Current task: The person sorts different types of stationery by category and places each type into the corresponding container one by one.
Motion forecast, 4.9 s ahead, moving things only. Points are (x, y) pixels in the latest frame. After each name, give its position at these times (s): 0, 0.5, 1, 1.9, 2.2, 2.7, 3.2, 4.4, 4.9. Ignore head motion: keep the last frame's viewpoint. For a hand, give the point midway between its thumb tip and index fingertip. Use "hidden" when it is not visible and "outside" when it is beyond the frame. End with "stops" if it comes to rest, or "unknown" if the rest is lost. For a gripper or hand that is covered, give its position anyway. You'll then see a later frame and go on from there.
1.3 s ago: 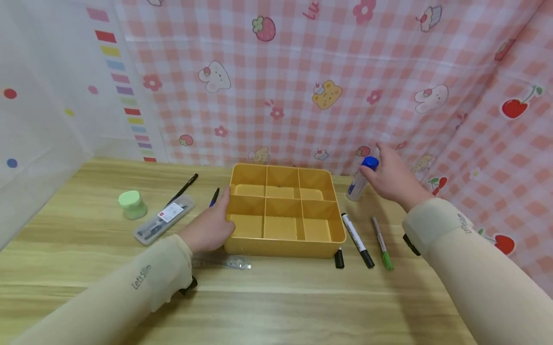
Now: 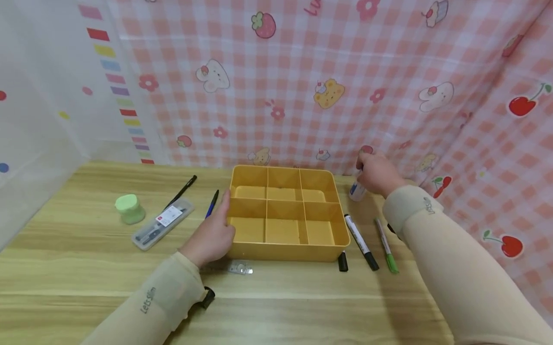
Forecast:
glue bottle with blue cap: (359, 187) (359, 188) (359, 188) (341, 164) (321, 182) (311, 187) (311, 187) (318, 183) (318, 183)
right hand: (353, 174) (353, 172) (353, 173) (340, 157) (315, 174) (306, 181) (305, 177) (355, 224) (354, 231)

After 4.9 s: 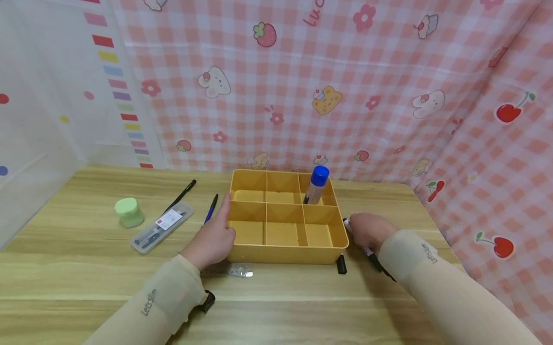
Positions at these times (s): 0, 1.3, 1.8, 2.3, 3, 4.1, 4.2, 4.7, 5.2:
white marker with black cap: (365, 248) (355, 220) (358, 212) (362, 197) (345, 198) (325, 213) (324, 214) (320, 218) (315, 220)
right hand: (352, 233) (351, 224) (350, 211) (354, 195) (337, 190) (316, 208) (316, 209) (310, 214) (305, 215)

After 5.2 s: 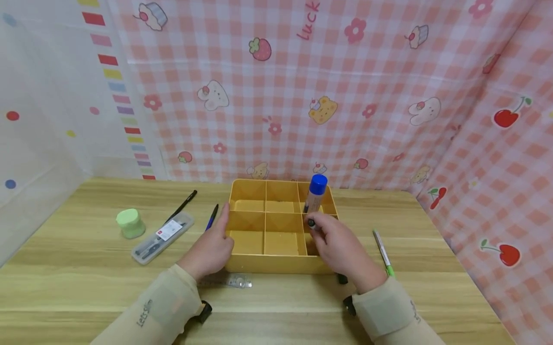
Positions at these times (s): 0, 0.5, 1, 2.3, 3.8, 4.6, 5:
white marker with black cap: (314, 227) (310, 229) (310, 230) (317, 244) stops
white marker with black cap: (342, 278) (342, 278) (342, 278) (342, 278) (353, 277) (370, 218) (385, 193)
right hand: (304, 223) (301, 224) (302, 223) (350, 224) (333, 248) (365, 223) (369, 199)

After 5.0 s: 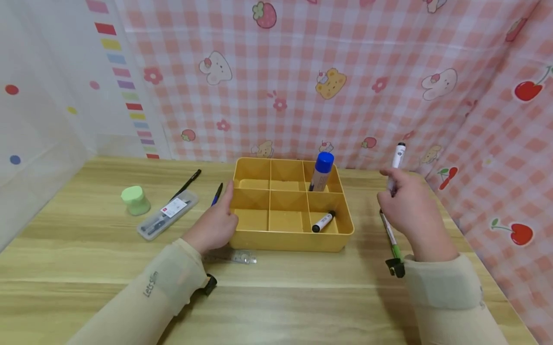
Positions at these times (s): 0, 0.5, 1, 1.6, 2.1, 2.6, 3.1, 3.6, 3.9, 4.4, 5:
white marker with black cap: (395, 171) (370, 175) (343, 194) (327, 199) (326, 205) (324, 206) (322, 211) stops
right hand: (377, 179) (357, 177) (333, 188) (320, 206) (318, 209) stops

